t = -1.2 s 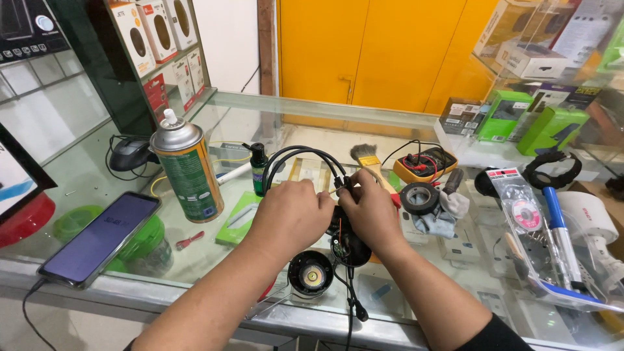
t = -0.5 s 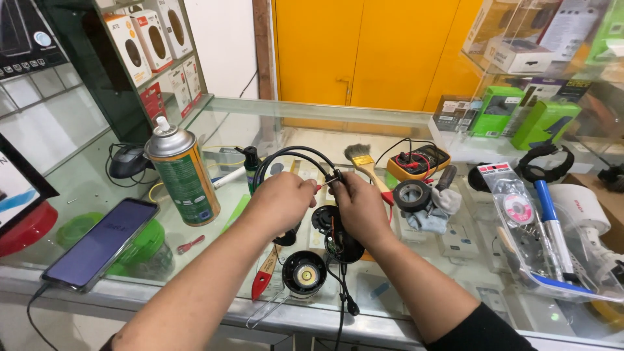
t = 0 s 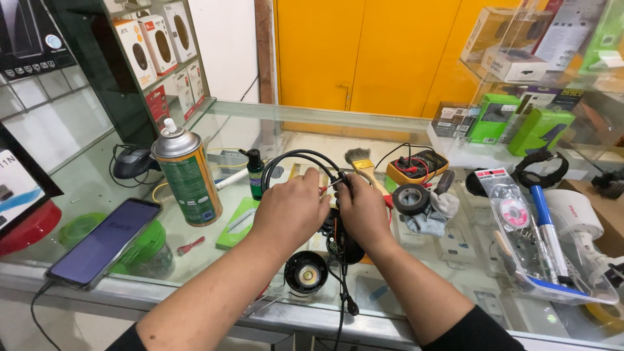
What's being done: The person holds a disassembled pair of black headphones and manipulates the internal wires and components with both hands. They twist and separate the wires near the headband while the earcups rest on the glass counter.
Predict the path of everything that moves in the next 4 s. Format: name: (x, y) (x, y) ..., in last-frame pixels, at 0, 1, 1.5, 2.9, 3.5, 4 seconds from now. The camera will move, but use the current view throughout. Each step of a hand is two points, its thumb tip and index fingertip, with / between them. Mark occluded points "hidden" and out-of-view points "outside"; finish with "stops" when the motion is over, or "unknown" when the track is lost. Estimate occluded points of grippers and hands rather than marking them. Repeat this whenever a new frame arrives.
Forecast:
small red-handled screwdriver: (325, 189) (342, 176) (340, 178) hidden (384, 175) (396, 167)
left hand: (327, 194)/(310, 193) (330, 174)/(318, 190) (328, 185)/(330, 174) (313, 181)/(304, 179) (310, 182)/(306, 172) (187, 252)/(182, 241)
right hand: (342, 187)/(340, 182) (354, 179)/(355, 171) (362, 179)/(366, 170) (360, 188)/(372, 195) (375, 179)/(383, 177) (396, 172)/(400, 173)

